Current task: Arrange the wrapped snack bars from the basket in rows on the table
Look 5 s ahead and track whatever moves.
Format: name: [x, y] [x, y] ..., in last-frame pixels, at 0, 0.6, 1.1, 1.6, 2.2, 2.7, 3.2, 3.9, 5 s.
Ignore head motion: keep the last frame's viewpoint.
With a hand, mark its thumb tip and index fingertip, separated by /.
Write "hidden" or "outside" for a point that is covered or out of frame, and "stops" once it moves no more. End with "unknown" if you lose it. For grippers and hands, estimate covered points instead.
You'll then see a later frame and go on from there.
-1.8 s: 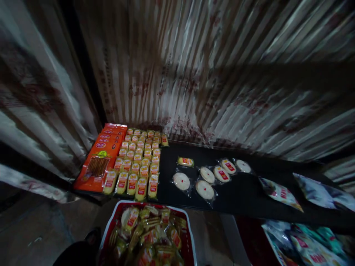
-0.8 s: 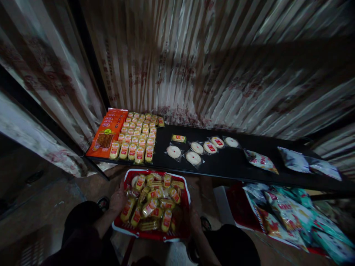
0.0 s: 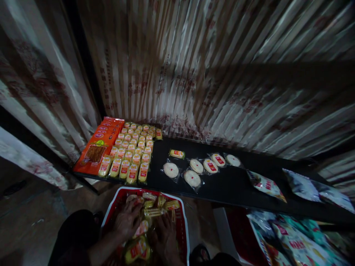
yellow wrapped snack bar: hidden hidden hidden hidden hidden [157, 206] [159, 204] [157, 207] [169, 169]
left hand: [138, 218]/[143, 206] [137, 219]/[143, 206] [147, 208]/[148, 198] [147, 202]/[148, 201] [140, 202]/[143, 194] [147, 216]/[157, 205] [152, 206]/[155, 199] [156, 212]/[155, 208] [167, 172]/[162, 168]
right hand: [154, 235]/[153, 219] [159, 221]/[160, 213] [161, 218]/[155, 205] [163, 206]/[159, 198] [158, 224]/[155, 208] [157, 211]/[156, 201] [161, 204]/[158, 199] [160, 203]/[161, 202] [172, 176]/[171, 167]

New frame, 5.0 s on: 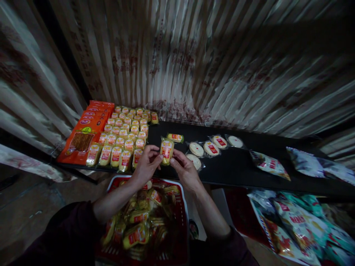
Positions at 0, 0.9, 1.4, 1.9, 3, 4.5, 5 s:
yellow wrapped snack bar: [166, 151] [165, 146] [161, 144] [159, 143] [159, 145] [164, 146] [164, 145]
left hand: [164, 155]/[159, 151] [166, 155]/[161, 149] [160, 150]/[161, 147] [159, 148]/[160, 147] [158, 149]/[159, 147] [160, 156]/[163, 150] [158, 158]/[161, 148]
right hand: [170, 159]/[168, 149] [166, 154]/[167, 147] [165, 156]/[164, 145] [165, 157]/[165, 148] [165, 157]/[163, 151] [165, 155]/[168, 144] [166, 153]/[167, 145]

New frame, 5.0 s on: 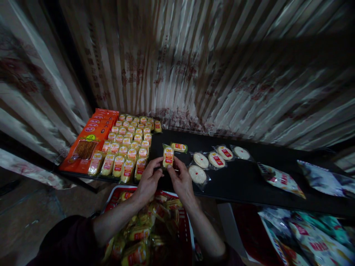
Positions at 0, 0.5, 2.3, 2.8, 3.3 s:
yellow wrapped snack bar: [168, 157] [164, 143] [159, 128] stops
left hand: [162, 171]/[165, 160] [161, 156]/[163, 145] [163, 129]/[162, 130] unknown
right hand: [169, 165]/[170, 157] [164, 150]/[166, 144] [162, 130]/[160, 130] unknown

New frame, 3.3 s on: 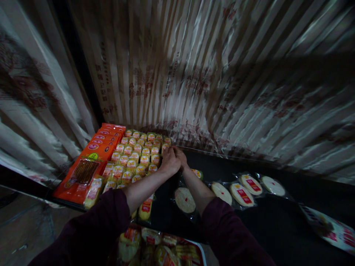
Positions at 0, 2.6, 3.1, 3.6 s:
left hand: [179, 154]/[180, 146] [170, 160]/[172, 155] [169, 160]/[171, 152] [171, 165]/[172, 158]
right hand: [170, 153]/[168, 149] [173, 142]/[168, 146] [173, 142]/[168, 147] [176, 144]/[171, 146]

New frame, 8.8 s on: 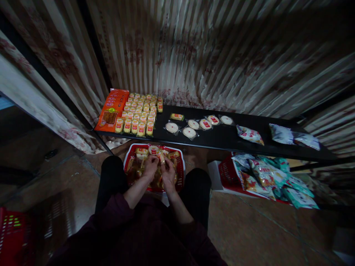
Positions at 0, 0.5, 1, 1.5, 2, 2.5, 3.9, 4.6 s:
yellow wrapped snack bar: [161, 157] [159, 156] [159, 158] [158, 159] [159, 160] [158, 158] [165, 147] [166, 116]
left hand: [158, 159]/[158, 158] [161, 160]/[159, 159] [157, 158]/[157, 158] [156, 160]/[156, 160] [158, 161]/[157, 160] [160, 163]/[157, 161] [160, 158]/[162, 150] [164, 124]/[164, 120]
right hand: [163, 163]/[164, 158] [159, 166]/[161, 157] [161, 166]/[162, 158] [161, 166]/[161, 160] [165, 166]/[163, 161] [163, 166]/[162, 161] [165, 154]/[167, 150] [167, 122]/[169, 119]

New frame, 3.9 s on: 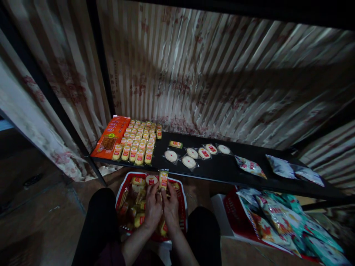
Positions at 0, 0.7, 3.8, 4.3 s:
yellow wrapped snack bar: [163, 180] [164, 144] [159, 132] [159, 133]
left hand: [158, 193]/[160, 183] [162, 153]/[163, 148] [169, 133]/[166, 132] unknown
right hand: [164, 189]/[165, 182] [165, 151]/[167, 147] [159, 138]/[158, 135] [159, 138]/[156, 135]

